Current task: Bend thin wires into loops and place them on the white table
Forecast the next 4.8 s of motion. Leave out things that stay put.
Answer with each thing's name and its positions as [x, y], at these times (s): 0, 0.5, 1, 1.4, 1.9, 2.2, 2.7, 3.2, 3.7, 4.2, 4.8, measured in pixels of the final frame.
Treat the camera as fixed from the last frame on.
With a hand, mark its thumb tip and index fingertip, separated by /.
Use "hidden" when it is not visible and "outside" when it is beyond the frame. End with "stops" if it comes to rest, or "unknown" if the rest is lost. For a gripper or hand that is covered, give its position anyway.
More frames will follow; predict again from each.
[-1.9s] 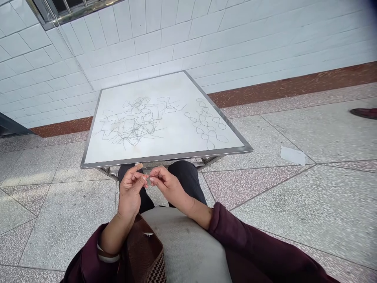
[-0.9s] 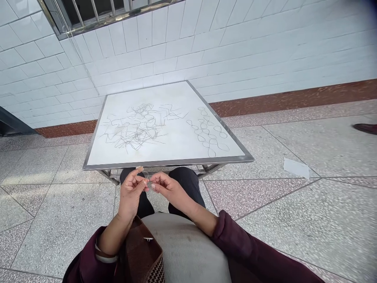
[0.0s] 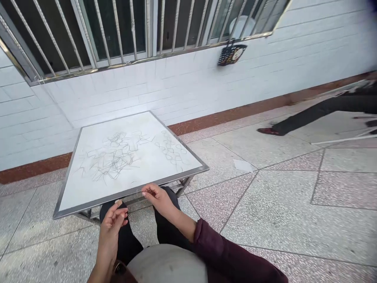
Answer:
thin wire loop: [139, 193] [158, 154] [156, 149] [157, 148] [158, 152] stops
thin wire piece: hidden hidden hidden hidden hidden [137, 160] [135, 163] [136, 156] [126, 190] [117, 207] [117, 214]
left hand: [123, 210]/[120, 202] [127, 211]/[125, 206] [127, 208]/[126, 206] [127, 211]/[126, 210] [124, 214]/[125, 211] [120, 217]/[123, 213] [115, 220]/[118, 217] [104, 197]/[106, 194] [116, 183]/[118, 176] [117, 203]/[123, 199] [117, 204]/[120, 192]
right hand: [143, 192]/[142, 192] [162, 158]/[162, 158] [158, 153]/[160, 151] [160, 152]/[158, 151] [152, 178]/[148, 179] [138, 174]/[135, 174] [138, 166]/[137, 168] [139, 157]/[138, 157] [134, 194]/[133, 196] [119, 209]/[116, 215] [131, 200]/[126, 201]

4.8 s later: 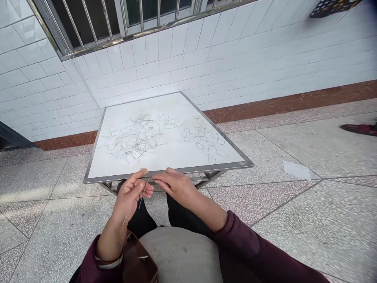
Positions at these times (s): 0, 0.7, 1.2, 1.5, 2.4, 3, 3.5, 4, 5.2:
thin wire piece: [144, 190] [153, 191] [155, 179] [156, 178] [152, 180] [153, 180] [157, 177] [160, 174] [157, 172]
left hand: [145, 181]/[146, 171] [157, 192]/[148, 169] [150, 185]/[135, 163] [150, 182]/[131, 162] [147, 184]/[144, 173] [148, 184]/[152, 169] [153, 182]/[160, 164] [151, 179]/[162, 163] [148, 173]/[155, 156]
right hand: [158, 180]/[152, 180] [160, 178]/[151, 175] [155, 175]/[153, 181] [155, 174]/[152, 179] [152, 186]/[152, 190] [155, 181]/[153, 185] [157, 176]/[158, 179] [160, 174]/[159, 178] [168, 174]/[162, 179]

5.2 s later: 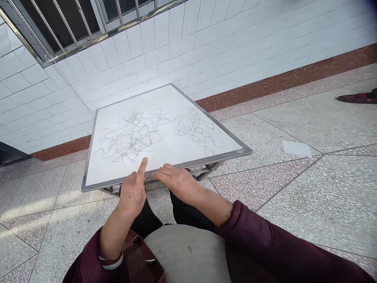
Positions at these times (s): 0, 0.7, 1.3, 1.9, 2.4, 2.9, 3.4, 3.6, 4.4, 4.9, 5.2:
thin wire piece: [150, 175] [147, 172] [143, 172] [146, 170] [149, 172] [151, 173] [151, 175] [153, 177] [153, 178] [152, 184] [152, 189]
left hand: [142, 177]/[146, 159] [137, 169]/[136, 153] [138, 168]/[132, 153] [140, 167]/[141, 154] [144, 174]/[151, 158] [147, 174]/[153, 157] [148, 175]/[152, 160] [148, 178]/[158, 163] [146, 180]/[139, 169] [154, 191]/[147, 171] [153, 196]/[147, 173]
right hand: [163, 175]/[157, 181] [153, 173]/[154, 179] [156, 169]/[154, 172] [157, 169]/[157, 172] [151, 175]/[151, 169] [152, 174]/[147, 167] [153, 173]/[148, 172] [153, 173]/[152, 175] [158, 169]/[159, 173] [155, 180]/[157, 183] [156, 189]/[158, 192]

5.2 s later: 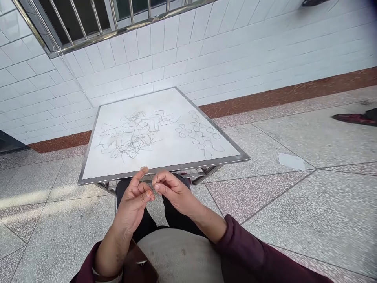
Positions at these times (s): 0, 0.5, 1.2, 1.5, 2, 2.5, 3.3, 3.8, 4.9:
thin wire piece: [151, 184] [154, 190] [154, 197] [153, 199] [154, 198] [154, 198] [153, 198] [150, 199] [148, 193]
left hand: [152, 191]/[147, 169] [158, 195]/[147, 174] [162, 204]/[155, 185] [163, 206]/[156, 188] [161, 205]/[154, 189] [159, 203]/[152, 185] [153, 200]/[144, 182] [151, 199]/[145, 183] [147, 192]/[142, 182]
right hand: [155, 183]/[157, 187] [156, 192]/[158, 196] [159, 194]/[160, 199] [158, 199]/[161, 203] [159, 200]/[161, 205] [157, 197]/[161, 204] [153, 197]/[158, 202] [155, 204]/[154, 198] [155, 193]/[152, 197]

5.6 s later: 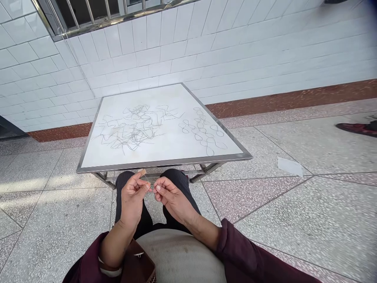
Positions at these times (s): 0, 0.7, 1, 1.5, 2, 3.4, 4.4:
thin wire piece: [150, 186] [153, 187] [152, 189] [152, 189] [155, 197] [161, 205] [153, 190]
left hand: [149, 182]/[144, 171] [153, 186]/[149, 174] [154, 190]/[143, 170] [157, 195]/[150, 175] [154, 202]/[153, 177] [162, 206]/[160, 182] [152, 189]/[140, 166]
right hand: [156, 185]/[156, 187] [156, 186]/[155, 189] [154, 188]/[150, 185] [154, 190]/[152, 187] [153, 190]/[149, 193] [153, 194]/[158, 199] [144, 190]/[144, 179]

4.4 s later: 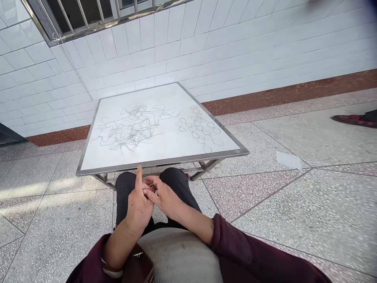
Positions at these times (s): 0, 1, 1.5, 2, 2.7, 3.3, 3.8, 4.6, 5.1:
thin wire piece: [152, 190] [157, 195] [159, 195] [160, 198] [163, 208] [164, 210] [156, 192] [151, 182] [150, 182]
left hand: [151, 189]/[138, 166] [162, 202]/[149, 175] [163, 202]/[153, 174] [160, 202]/[146, 171] [164, 209]/[158, 178] [163, 210]/[163, 197] [158, 193]/[143, 169] [151, 183]/[146, 171] [151, 183]/[146, 172]
right hand: [143, 190]/[144, 180] [155, 186]/[153, 192] [156, 185]/[156, 188] [153, 188]/[153, 189] [156, 193]/[153, 202] [162, 199]/[156, 211] [158, 186]/[155, 187] [155, 184]/[156, 186] [155, 186]/[155, 187]

